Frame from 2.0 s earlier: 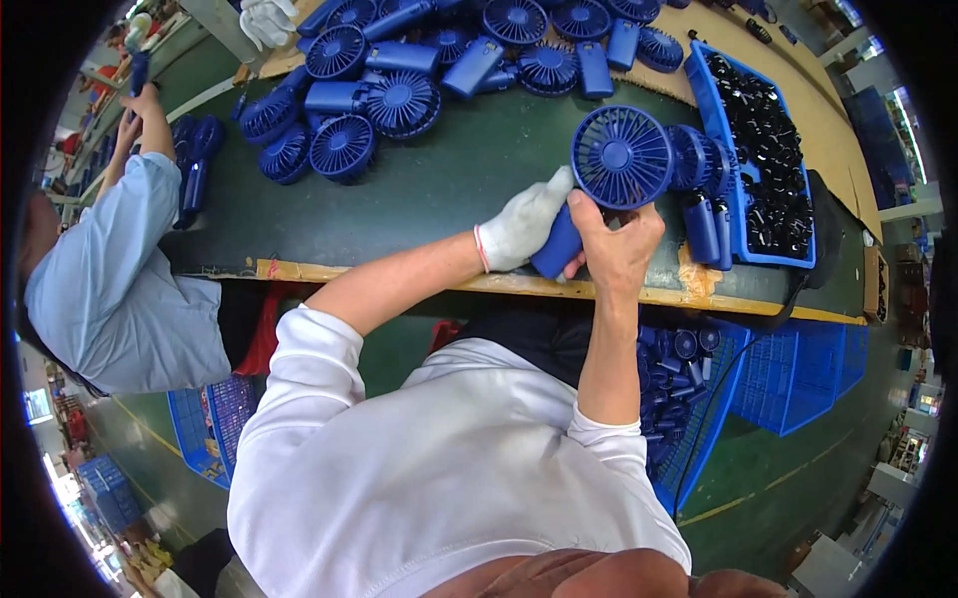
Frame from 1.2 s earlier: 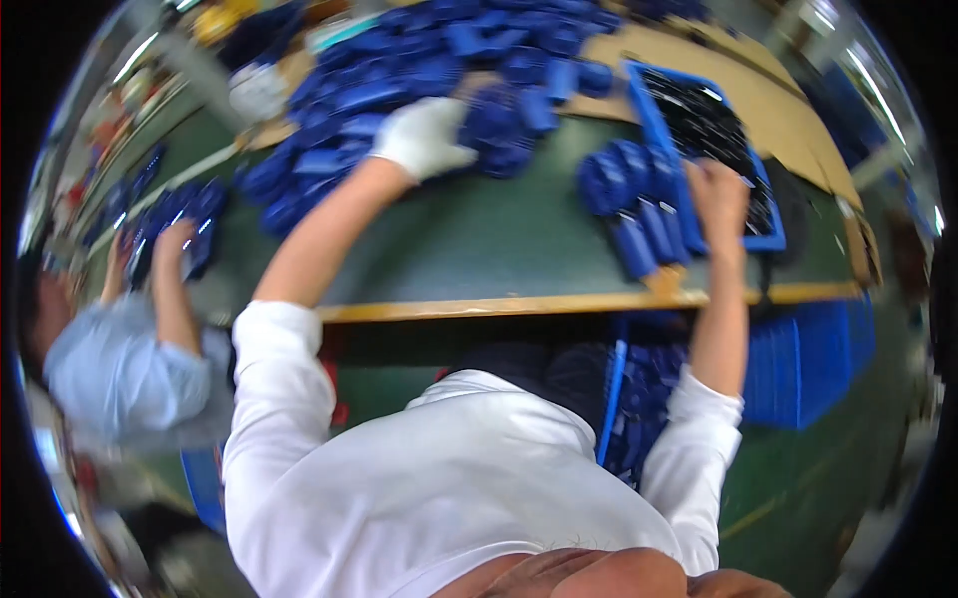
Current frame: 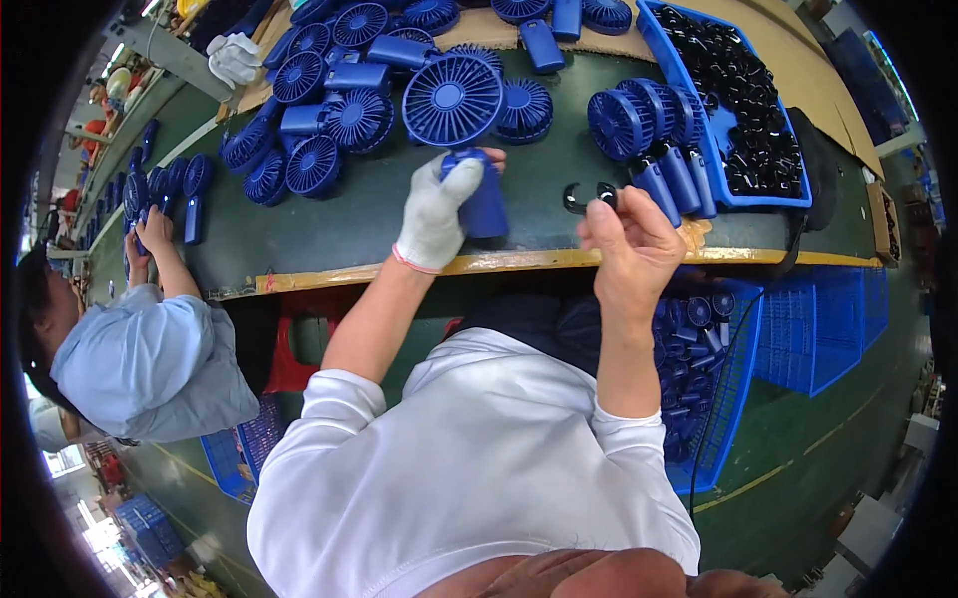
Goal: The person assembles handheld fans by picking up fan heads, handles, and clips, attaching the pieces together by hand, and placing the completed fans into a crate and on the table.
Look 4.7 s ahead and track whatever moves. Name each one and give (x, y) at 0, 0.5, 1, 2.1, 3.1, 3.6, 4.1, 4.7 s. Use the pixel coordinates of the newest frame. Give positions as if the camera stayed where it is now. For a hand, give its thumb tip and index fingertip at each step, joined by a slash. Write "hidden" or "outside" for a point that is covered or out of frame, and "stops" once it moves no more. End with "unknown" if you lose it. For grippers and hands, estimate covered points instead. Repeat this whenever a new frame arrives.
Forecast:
blue handheld fan: (464, 142) (547, 162) (559, 188) (607, 158) stops
blue handheld fan: (513, 112) (513, 112) (513, 112) (496, 106) (471, 226) (444, 187) (493, 173) (522, 177)
black plastic clip: (588, 197) (533, 202) (552, 202) (603, 171) hidden hidden hidden hidden
black plastic clip: hidden hidden hidden hidden hidden (528, 225) (491, 221) (499, 214)
left hand: (468, 155)/(492, 158) (560, 215)/(539, 205) (525, 171)/(556, 228) (489, 122)/(459, 109) (461, 238)/(442, 214) (435, 202)/(423, 189) (501, 218)/(505, 211) (525, 206)/(519, 223)
right hand: (590, 208)/(598, 195) (557, 211)/(548, 215) (582, 178)/(547, 214) (702, 109)/(709, 114) (654, 190)/(666, 191) (527, 241)/(539, 217) (499, 235)/(505, 226) (545, 191)/(515, 225)

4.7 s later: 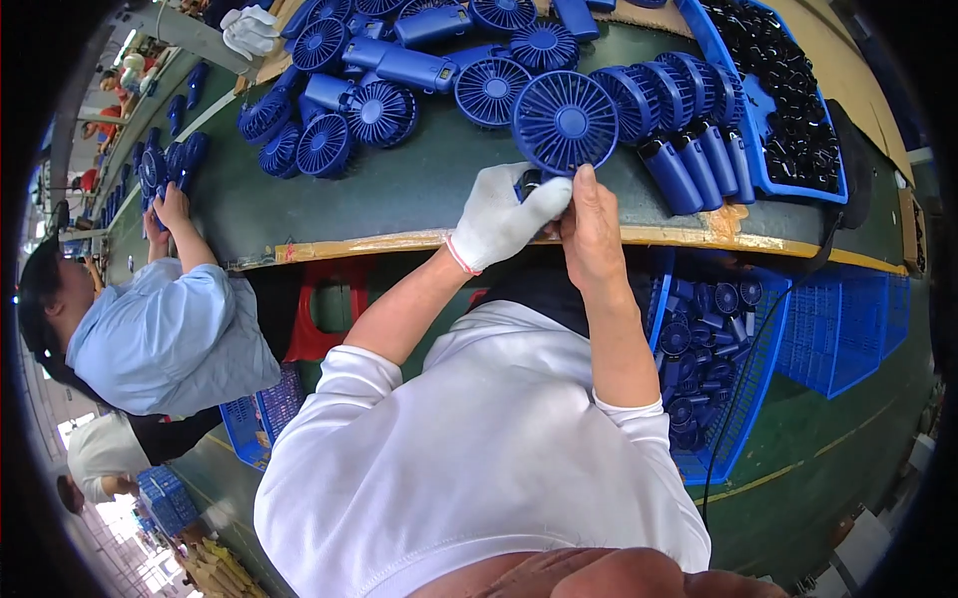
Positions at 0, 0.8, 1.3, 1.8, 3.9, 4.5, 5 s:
blue handheld fan: (671, 129) (671, 129) (664, 138) (704, 342) hidden hidden hidden
blue handheld fan: (644, 135) (644, 135) (629, 150) (697, 329) hidden hidden hidden
blue handheld fan: (557, 147) (622, 142) (615, 190) (675, 356) (639, 424) hidden hidden
blue handheld fan: hidden hidden hidden hidden hidden (446, 63) (560, 148)
black plastic clip: (531, 184) (633, 168) hidden hidden hidden hidden hidden
left hand: (559, 177)/(551, 195) (536, 162)/(541, 148) (513, 161)/(518, 146) (534, 152)/(533, 144) (405, 46)/(392, 30) (460, 88)/(427, 60) (559, 165)/(552, 135)
right hand: (581, 163)/(547, 196) (606, 171)/(636, 158) (610, 213)/(629, 195) (646, 360)/(654, 353) (623, 404)/(623, 412) (630, 409)/(635, 421) (656, 377)/(659, 376)

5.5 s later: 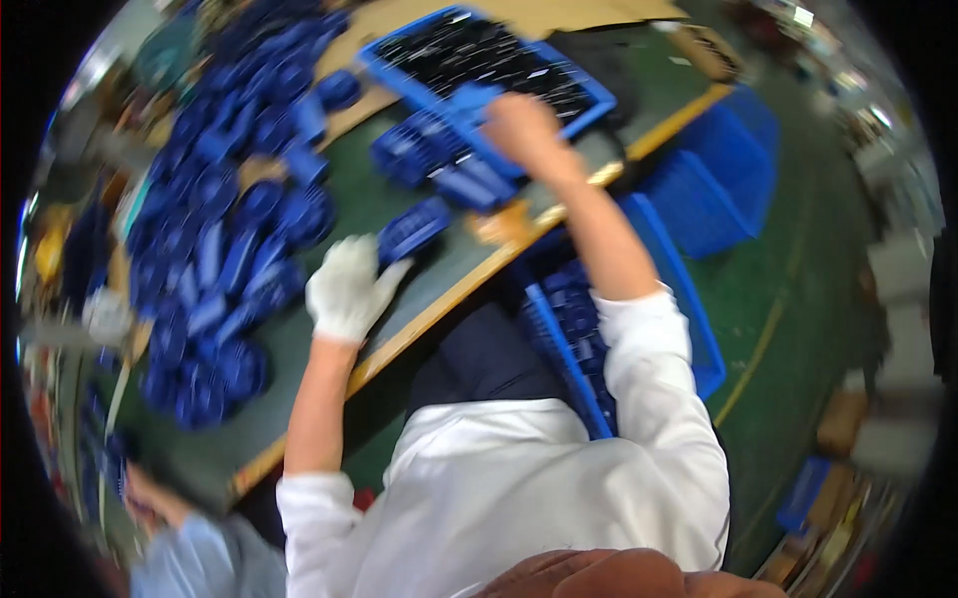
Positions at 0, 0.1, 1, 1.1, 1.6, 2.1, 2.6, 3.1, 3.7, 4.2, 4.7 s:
blue handheld fan: (397, 247) (394, 249) (367, 241) (352, 233) (299, 231) (289, 242) (251, 254) (226, 261) (291, 251) (319, 247) (319, 261)
black plastic clip: hidden hidden hidden hidden hidden hidden hidden hidden (334, 242) (367, 247) (373, 229)
left hand: (403, 264)/(372, 249) (396, 268)/(366, 256) (372, 248)/(351, 258) (354, 236)/(347, 256) (341, 249)/(345, 224) (362, 244)/(360, 233) (331, 234)/(321, 228) (309, 234)/(298, 227) (345, 225)/(373, 243) (376, 241)/(381, 263) (338, 227)/(390, 251)
right hand: (493, 128)/(497, 126) (474, 130)/(468, 124) (485, 104)/(483, 104) (503, 101)/(502, 104) (493, 109)/(486, 105) (404, 165)/(405, 167) (402, 219)/(401, 218) (359, 228)/(354, 221) (363, 257)/(349, 248) (394, 219)/(378, 239) (378, 207)/(373, 235)

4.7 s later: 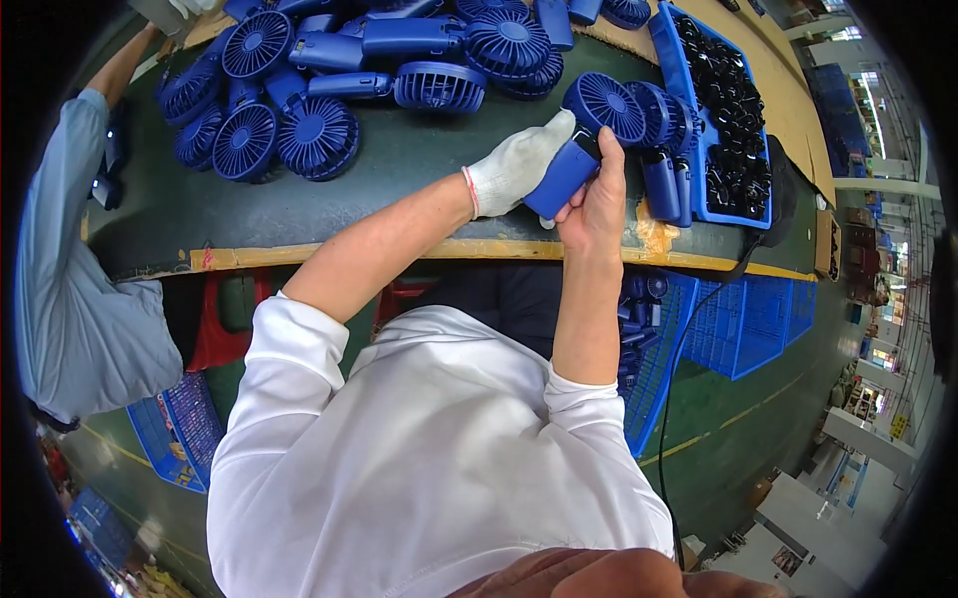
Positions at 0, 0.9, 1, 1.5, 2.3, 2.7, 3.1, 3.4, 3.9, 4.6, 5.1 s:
blue handheld fan: (584, 138) (650, 185) (658, 181) (615, 130) (629, 145) stops
blue handheld fan: (407, 87) (407, 87) (407, 87) (411, 85) (473, 159) (471, 182) (484, 182) (449, 172) (410, 133) (481, 177) (518, 203)
black plastic clip: hidden hidden hidden hidden hidden hidden (734, 175) (710, 150) (562, 203) (532, 213) (511, 220)
left hand: (566, 112)/(583, 174) (600, 216)/(596, 162) (599, 214)/(597, 165) (399, 111)/(379, 64) (463, 160)/(456, 127) (458, 199)/(449, 172) (463, 197)/(456, 161) (434, 193)/(421, 166) (415, 145)/(437, 137) (451, 205)/(464, 210) (481, 181)/(512, 236)
right hand: (607, 133)/(575, 145) (658, 207)/(604, 133) (655, 189)/(592, 139) (596, 167)/(617, 150) (669, 113)/(668, 96) (709, 136)/(713, 119) (734, 164)/(735, 155) (700, 158)/(718, 131) (553, 202)/(552, 195) (475, 252)/(494, 244) (545, 206)/(499, 238)

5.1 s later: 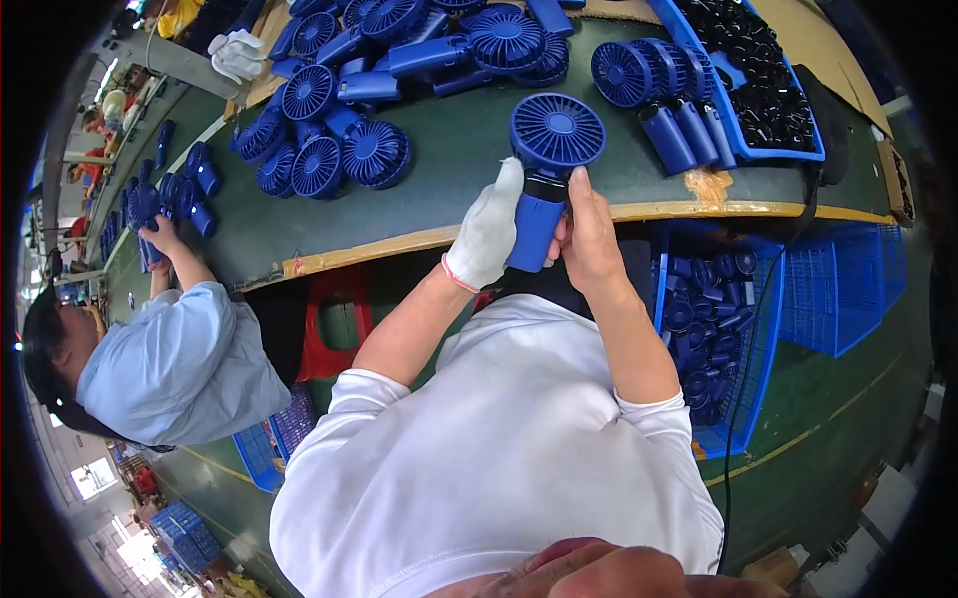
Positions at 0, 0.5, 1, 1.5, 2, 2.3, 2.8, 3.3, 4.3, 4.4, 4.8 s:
blue handheld fan: (548, 172) (573, 165) (599, 143) (619, 104) (620, 117) stops
blue handheld fan: (476, 48) (476, 48) (476, 48) (490, 43) (528, 153) (526, 137) (495, 106) (522, 148) (596, 216) (609, 221) (657, 224)
black plastic clip: (545, 187) (580, 202) (595, 170) (612, 148) (626, 131) (626, 131) (626, 131) (626, 131) hidden hidden hidden
black plastic clip: hidden hidden hidden hidden hidden (758, 70) (639, 144) hidden hidden hidden hidden
left hand: (511, 159)/(555, 206) (530, 157)/(564, 191) (558, 151)/(551, 149) (477, 69)/(461, 47) (517, 183)/(496, 151) (516, 165)/(479, 150) (495, 125)/(521, 135) (508, 157)/(529, 184) (549, 190)/(580, 225) (558, 196)/(588, 233) (609, 260)/(591, 213)
right hand: (574, 170)/(544, 210) (545, 191)/(550, 172) (600, 149)/(590, 173) (624, 118)/(647, 123) (724, 84)/(722, 80) (746, 70)/(743, 64) (647, 148)/(648, 138) (523, 203)/(527, 193) (557, 229)/(566, 193) (571, 236)/(575, 190) (664, 250)/(615, 186)

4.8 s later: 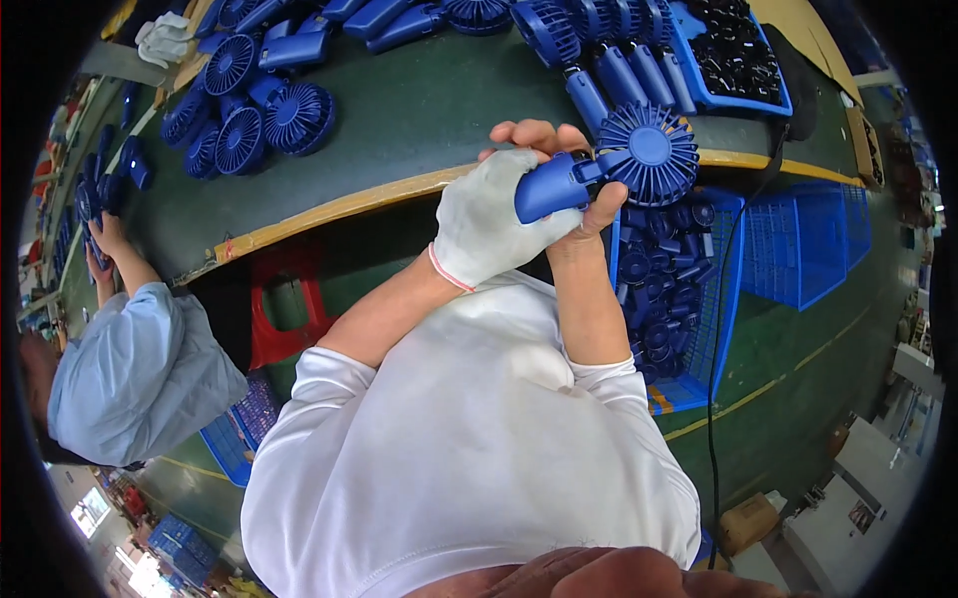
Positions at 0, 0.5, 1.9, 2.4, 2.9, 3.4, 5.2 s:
blue handheld fan: (564, 60) (550, 31) hidden hidden hidden hidden hidden
blue handheld fan: (611, 169) (516, 54) hidden hidden hidden hidden hidden
blue handheld fan: hidden hidden hidden hidden (453, 7) (432, 54) (478, 20)
left hand: (557, 212)/(535, 162) (445, 139)/(443, 126) (431, 93)/(411, 84) (479, 118)/(472, 107) (452, 21)/(420, 4) (431, 53)/(409, 24) (487, 47)/(500, 52)
right hand: (619, 199)/(560, 129) (486, 105)/(521, 85) (637, 331)/(642, 339) (607, 291)/(609, 292) (671, 60)/(673, 61) (658, 17)/(650, 10) (534, 91)/(540, 76)

